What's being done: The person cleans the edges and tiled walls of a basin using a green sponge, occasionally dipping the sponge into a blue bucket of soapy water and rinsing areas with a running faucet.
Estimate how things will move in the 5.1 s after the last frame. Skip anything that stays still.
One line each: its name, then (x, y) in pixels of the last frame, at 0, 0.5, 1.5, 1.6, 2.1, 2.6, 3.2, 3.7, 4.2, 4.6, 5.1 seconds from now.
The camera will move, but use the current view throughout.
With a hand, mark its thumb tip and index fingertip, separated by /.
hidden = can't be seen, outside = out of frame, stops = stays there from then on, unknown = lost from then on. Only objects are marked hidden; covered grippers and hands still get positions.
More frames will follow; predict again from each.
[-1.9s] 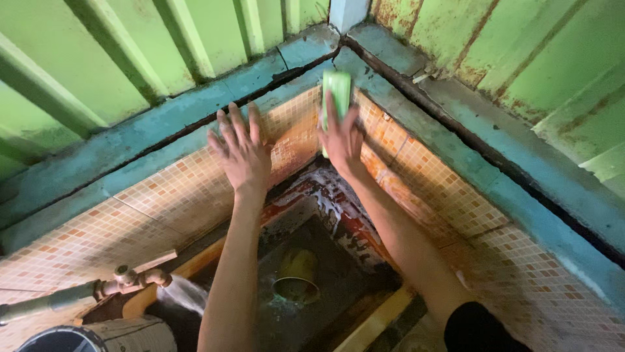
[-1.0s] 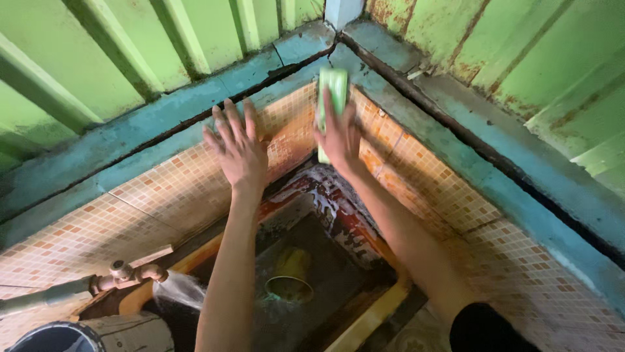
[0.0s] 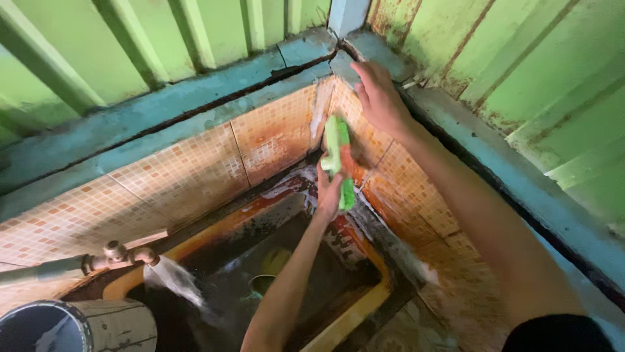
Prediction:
green and orange scrub brush: (339, 161) (335, 150) (329, 129) (335, 127) (353, 149) (337, 126) (356, 141) (343, 118) (335, 106) (337, 106) (337, 115)
left hand: (345, 169)/(326, 149) (350, 160)/(320, 140) (339, 145)/(320, 120) (346, 147)/(327, 122) (357, 159)/(341, 134) (346, 142)/(329, 114) (361, 151)/(348, 121) (346, 138)/(338, 107) (349, 121)/(335, 94) (350, 126)/(337, 92) (349, 129)/(332, 100)
right hand: (358, 84)/(355, 64) (348, 92)/(348, 75) (352, 84)/(350, 75) (351, 88)/(349, 78) (357, 77)/(350, 71) (363, 69)/(353, 65) (368, 69)/(358, 64) (370, 69)/(357, 64) (371, 69)/(359, 65) (373, 69)/(361, 66) (374, 65)/(362, 62)

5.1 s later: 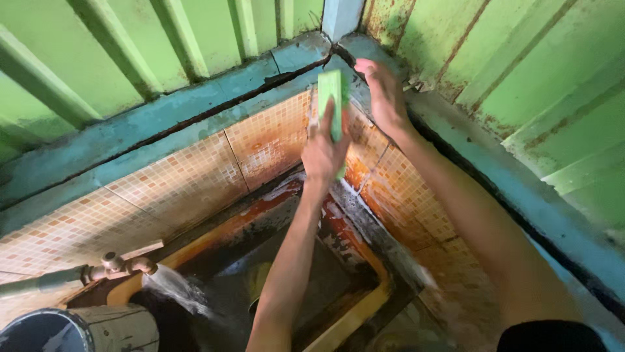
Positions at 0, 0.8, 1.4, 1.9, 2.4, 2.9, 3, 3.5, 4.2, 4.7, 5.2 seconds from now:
green and orange scrub brush: (333, 119) (373, 160) (381, 141) (394, 141) (366, 104) (363, 115) (387, 141) (399, 154) (387, 146) (373, 158) (357, 160)
left hand: (346, 134)/(328, 104) (386, 173)/(360, 141) (396, 147)/(368, 125) (397, 127)/(364, 117) (374, 96)/(347, 88) (376, 105)/(351, 101) (400, 133)/(372, 126) (410, 143)/(384, 135) (391, 134)/(371, 130) (376, 158)/(359, 149) (367, 160)/(344, 148)
right hand: (371, 68)/(359, 64) (375, 68)/(360, 69) (422, 108)/(401, 88) (423, 110)/(404, 90) (420, 105)/(406, 88) (412, 105)/(398, 90) (411, 103)/(395, 89) (412, 110)/(398, 94) (405, 110)/(394, 96) (400, 123)/(392, 104) (396, 119)/(389, 105)

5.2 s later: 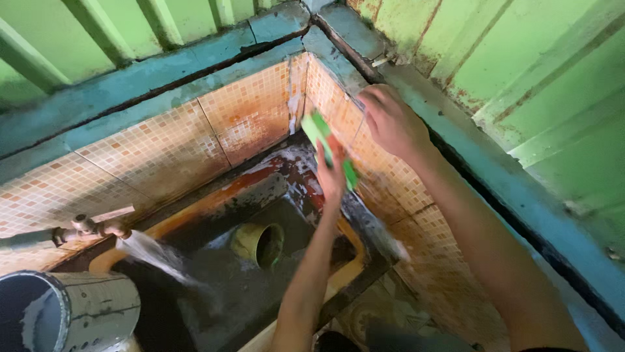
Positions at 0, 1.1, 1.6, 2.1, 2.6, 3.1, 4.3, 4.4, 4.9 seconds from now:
green and orange scrub brush: (329, 150) (331, 143) (317, 175) (297, 192) (188, 332) outside outside outside (30, 259)
paint-stained blue-grey bucket: (63, 313) (63, 313) (63, 313) (63, 313) (63, 313) outside outside outside outside
left hand: (338, 150)/(317, 138) (339, 145)/(313, 131) (326, 172)/(306, 158) (318, 221)/(290, 191) outside outside outside outside outside
right hand: (364, 109)/(358, 94) (367, 116)/(362, 101) (357, 130)/(350, 122) (292, 185)/(289, 186) (205, 345)/(170, 313) outside outside outside (69, 255)/(31, 232)

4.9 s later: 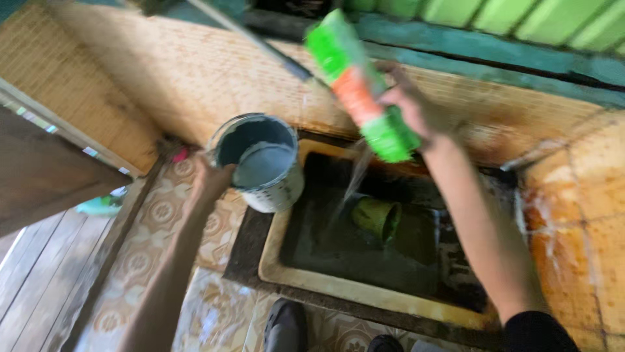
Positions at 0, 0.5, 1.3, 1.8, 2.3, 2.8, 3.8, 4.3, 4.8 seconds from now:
green and orange scrub brush: (359, 90) (479, 94) (444, 114) (476, 108) (469, 100) (452, 131) (472, 144) (473, 143) (474, 127)
paint-stained blue-grey bucket: (257, 161) (255, 149) stops
left hand: (233, 168)/(204, 161) (357, 129)/(364, 98) (425, 102)/(404, 103) (455, 94)/(424, 100) (443, 83)/(439, 88) (431, 117)/(416, 118) (458, 131)/(435, 134) (450, 137)/(435, 138) (449, 119)/(437, 123)
right hand: (380, 102)/(370, 75) (459, 107)/(474, 90) (479, 115)/(467, 113) (492, 107)/(484, 107) (483, 93)/(468, 97) (467, 117)/(461, 119) (484, 137)/(477, 138) (485, 135)/(485, 139) (488, 115)/(500, 123)

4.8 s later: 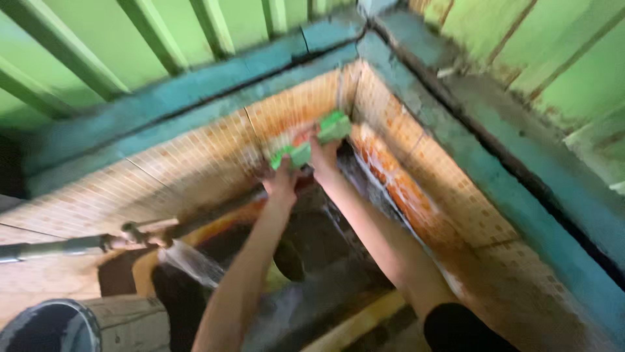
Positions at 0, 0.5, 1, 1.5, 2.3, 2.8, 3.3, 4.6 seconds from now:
green and orange scrub brush: (310, 142) (314, 114) (322, 110) (364, 115) (367, 98) (354, 135) (327, 163) (360, 131)
left hand: (283, 150)/(281, 153) (284, 137)/(278, 151) (270, 136)/(277, 96) (271, 130)/(274, 91) (266, 130)/(273, 92) (270, 128)/(274, 89) (267, 128)/(270, 91) (270, 124)/(275, 87)
right hand: (310, 128)/(329, 124) (308, 103)/(351, 99) (308, 122)/(349, 95) (346, 124)/(371, 102) (349, 116)/(370, 90) (339, 137)/(370, 104) (333, 147)/(343, 135) (360, 116)/(358, 119)

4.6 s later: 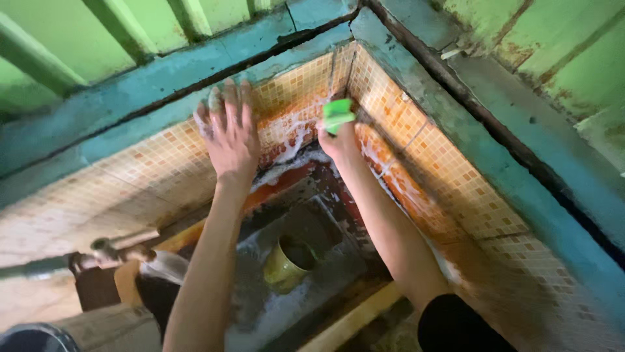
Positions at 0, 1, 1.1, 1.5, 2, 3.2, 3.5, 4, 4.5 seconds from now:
green and orange scrub brush: (338, 117) (305, 154) (284, 171) (282, 151) (295, 130) (231, 137) (250, 163) (242, 169) (247, 179)
left hand: (239, 120)/(240, 78) (232, 127)/(239, 79) (231, 124)/(237, 77) (248, 125)/(239, 76) (257, 147)/(234, 111) (200, 146)/(200, 142) (223, 174)/(231, 169) (218, 178)/(216, 176) (221, 177)/(226, 181)
right hand: (337, 101)/(335, 104) (307, 131)/(316, 122) (292, 144)/(304, 132) (284, 139)/(319, 128) (292, 123)/(324, 122) (234, 132)/(298, 121) (248, 166)/(290, 149) (244, 168)/(293, 147) (244, 169)/(292, 155)

